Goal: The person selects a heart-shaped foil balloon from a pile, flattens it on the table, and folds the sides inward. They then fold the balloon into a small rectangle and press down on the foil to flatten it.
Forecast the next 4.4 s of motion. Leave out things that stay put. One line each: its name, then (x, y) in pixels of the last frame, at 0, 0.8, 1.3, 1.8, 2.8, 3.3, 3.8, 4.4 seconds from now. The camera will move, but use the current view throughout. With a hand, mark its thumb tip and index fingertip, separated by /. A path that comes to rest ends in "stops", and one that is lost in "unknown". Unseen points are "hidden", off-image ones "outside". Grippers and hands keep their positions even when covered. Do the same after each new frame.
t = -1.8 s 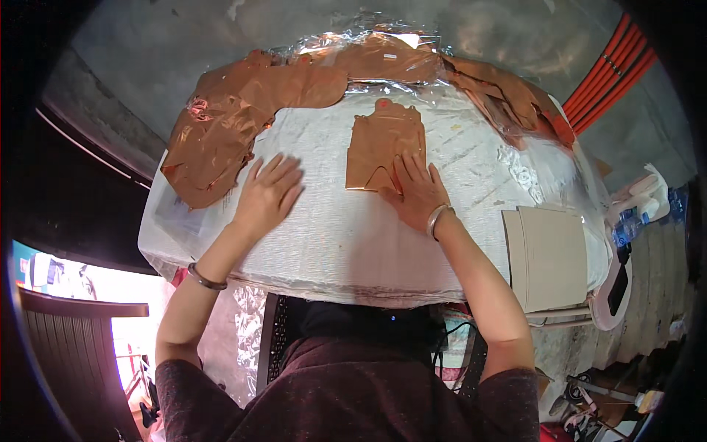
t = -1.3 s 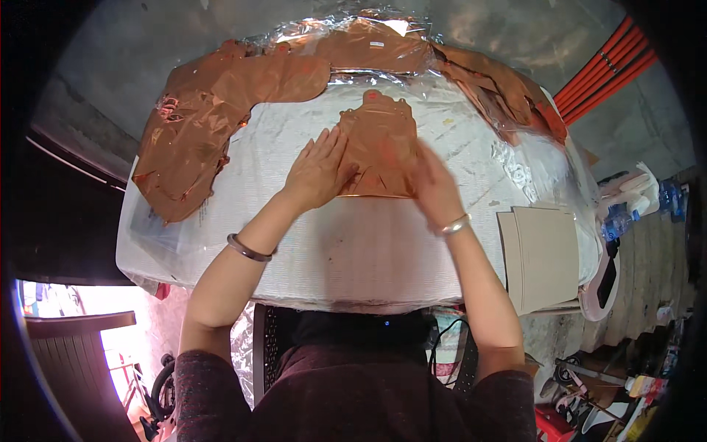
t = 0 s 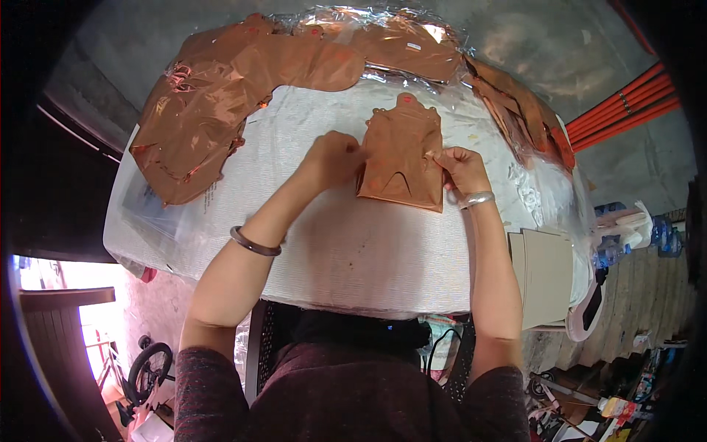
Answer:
folded copper foil balloon: (402, 154) (402, 152) (403, 151) (400, 152) (399, 150) (401, 151) (401, 151) (397, 171)
left hand: (362, 149)/(355, 160) (380, 138)/(366, 151) (373, 148)/(366, 157) (377, 136)/(369, 144) (378, 115)/(372, 123) (373, 148)/(355, 157) (372, 159)/(357, 168) (362, 179)/(354, 188)
right hand: (434, 152)/(434, 161) (434, 154)/(431, 159) (436, 152)/(435, 159) (434, 152)/(434, 159) (431, 152)/(431, 158) (432, 153)/(433, 160) (431, 152)/(433, 160) (425, 176)/(428, 181)

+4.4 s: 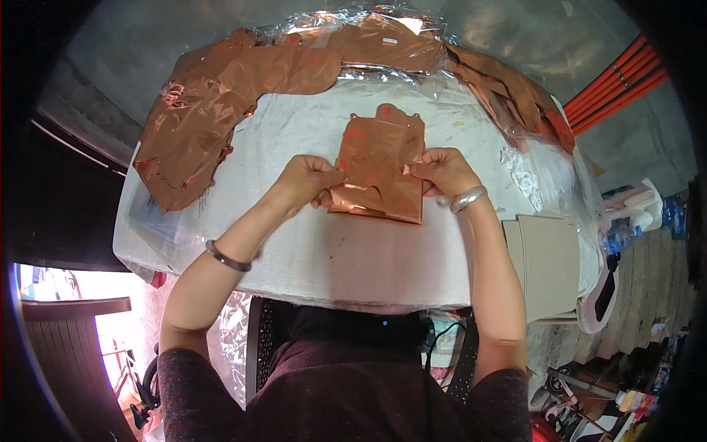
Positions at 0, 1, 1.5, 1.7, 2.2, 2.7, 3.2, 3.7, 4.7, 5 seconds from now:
folded copper foil balloon: (380, 165) (377, 199) (375, 200) (373, 200) (373, 202) (374, 199) (373, 197) (375, 196) stops
left hand: (345, 175)/(337, 185) (347, 212)/(339, 226) (347, 214)/(339, 228) (345, 237)/(338, 244) (339, 225)/(334, 234) (336, 197)/(330, 205) (338, 205)/(337, 193) (334, 210)/(327, 162) (339, 202)/(331, 168) (343, 199)/(333, 176)
right hand: (410, 167)/(413, 172) (391, 229)/(409, 196) (388, 222)/(407, 187) (385, 219)/(407, 184) stops

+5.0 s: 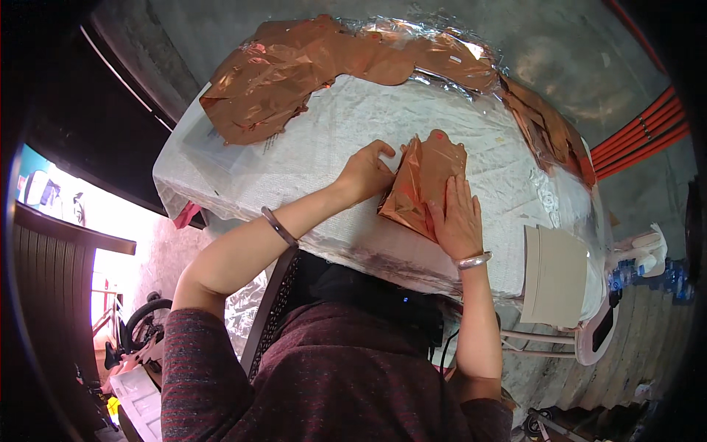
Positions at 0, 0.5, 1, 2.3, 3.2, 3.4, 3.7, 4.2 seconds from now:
folded copper foil balloon: (425, 185) (427, 185) (427, 184) (426, 184) (427, 247) (420, 240) (420, 227) (422, 225)
left hand: (395, 178)/(389, 157) (401, 183)/(398, 162) (400, 184)/(396, 160) (402, 173)/(401, 159) (394, 274)/(409, 262) (376, 250)/(392, 221) (366, 208)/(389, 180) (386, 185)/(400, 164)
right hand: (432, 202)/(454, 178) (434, 202)/(454, 178) (433, 201)/(453, 178) (433, 202)/(454, 179) (456, 270)/(448, 254) (445, 264)/(444, 247) (444, 259)/(444, 231) (451, 285)/(465, 234)

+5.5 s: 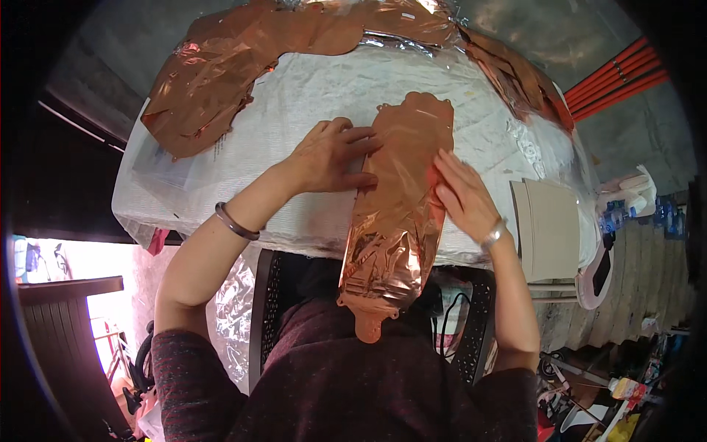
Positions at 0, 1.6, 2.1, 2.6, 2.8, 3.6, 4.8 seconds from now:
folded copper foil balloon: (399, 203) (401, 201) (401, 201) (401, 200) (400, 201) (414, 179) (405, 144)
left hand: (369, 182)/(379, 141) (341, 199)/(366, 157) (353, 232)/(379, 207) (358, 231)/(390, 211) (358, 230)/(391, 212) (371, 173)/(381, 174) (373, 146)/(367, 161)
right hand: (441, 188)/(442, 154) (431, 230)/(411, 188) (430, 230)/(412, 189) (430, 226)/(413, 189) (430, 226)/(412, 189) (442, 189)/(424, 172) (429, 169)/(422, 162)

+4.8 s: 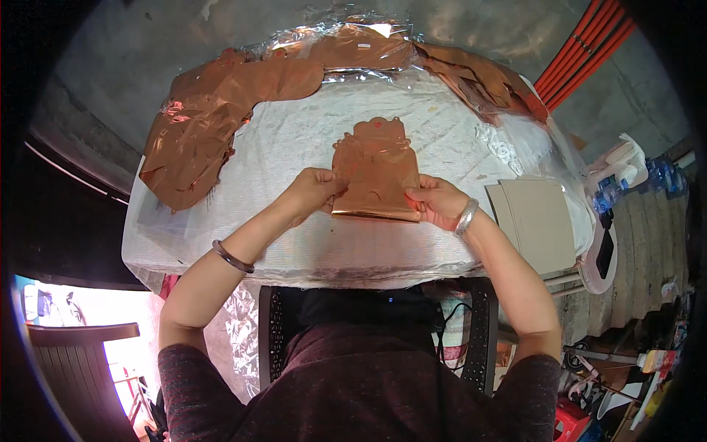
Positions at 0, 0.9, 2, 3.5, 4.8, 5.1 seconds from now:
left hand: (348, 178)/(345, 192) (345, 182)/(345, 193) (345, 183)/(341, 194) (332, 172)/(333, 164) (349, 152)/(339, 166) (352, 166)/(341, 175)
right hand: (404, 190)/(397, 185) (431, 183)/(427, 168) (390, 191)/(391, 156) (379, 204)/(383, 168) stops

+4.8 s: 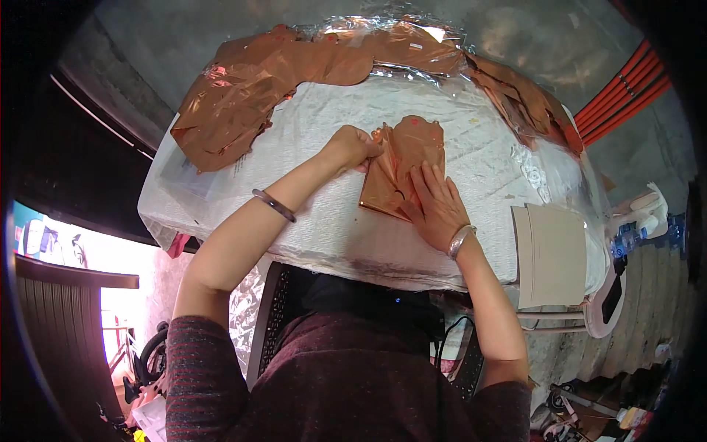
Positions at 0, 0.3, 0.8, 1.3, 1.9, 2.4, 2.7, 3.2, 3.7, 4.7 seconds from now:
left hand: (385, 147)/(373, 159) (386, 161)/(373, 168) (383, 159)/(371, 166) (387, 141)/(375, 151) (389, 135)/(379, 135) (398, 136)/(387, 134) (393, 140)/(380, 136) (387, 154)/(375, 159) (382, 165)/(373, 174) (370, 190)/(364, 178)

